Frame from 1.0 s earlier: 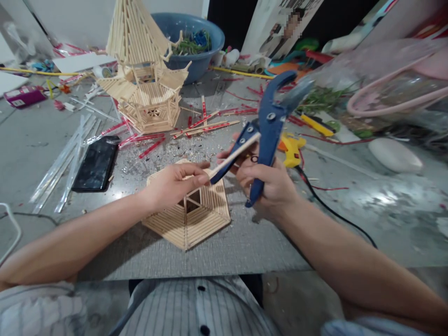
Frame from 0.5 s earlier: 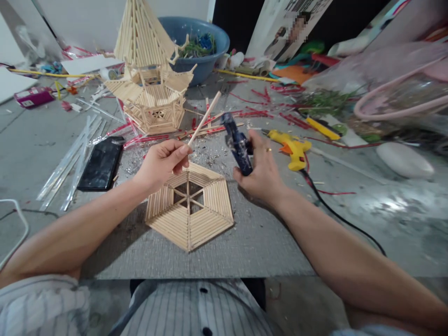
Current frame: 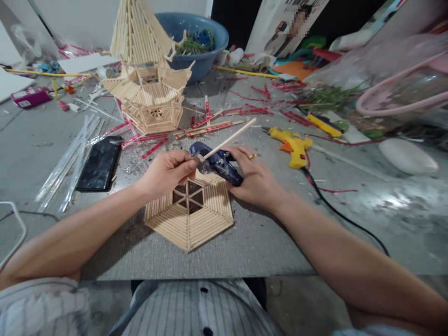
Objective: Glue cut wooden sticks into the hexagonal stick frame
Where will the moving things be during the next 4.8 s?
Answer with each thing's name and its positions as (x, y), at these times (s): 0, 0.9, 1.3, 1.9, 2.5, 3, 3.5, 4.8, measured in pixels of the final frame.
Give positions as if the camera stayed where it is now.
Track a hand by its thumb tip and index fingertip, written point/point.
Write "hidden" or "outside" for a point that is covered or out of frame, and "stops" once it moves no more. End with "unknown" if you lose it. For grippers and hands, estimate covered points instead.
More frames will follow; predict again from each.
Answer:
blue pipe cutter: (217, 162) (215, 166) (214, 167) (215, 159) (214, 136) (207, 140) (213, 137) (222, 145)
thin wooden stick: (227, 140) (226, 141) (228, 144) (227, 132) (212, 109) (202, 118) (192, 133) hidden
left hand: (202, 164)/(193, 175) (208, 167)/(197, 176) (204, 169)/(194, 176) (204, 157)/(196, 167) (196, 132)/(197, 140) (191, 139)/(187, 150) (189, 140)/(188, 148) (201, 209)/(192, 213)
right hand: (224, 180)/(219, 150) (224, 184)/(216, 159) (224, 185)/(216, 161) (227, 178)/(217, 156) (222, 155)/(225, 155) (213, 156)/(219, 160) (217, 155)/(223, 160) (220, 159)/(226, 163)

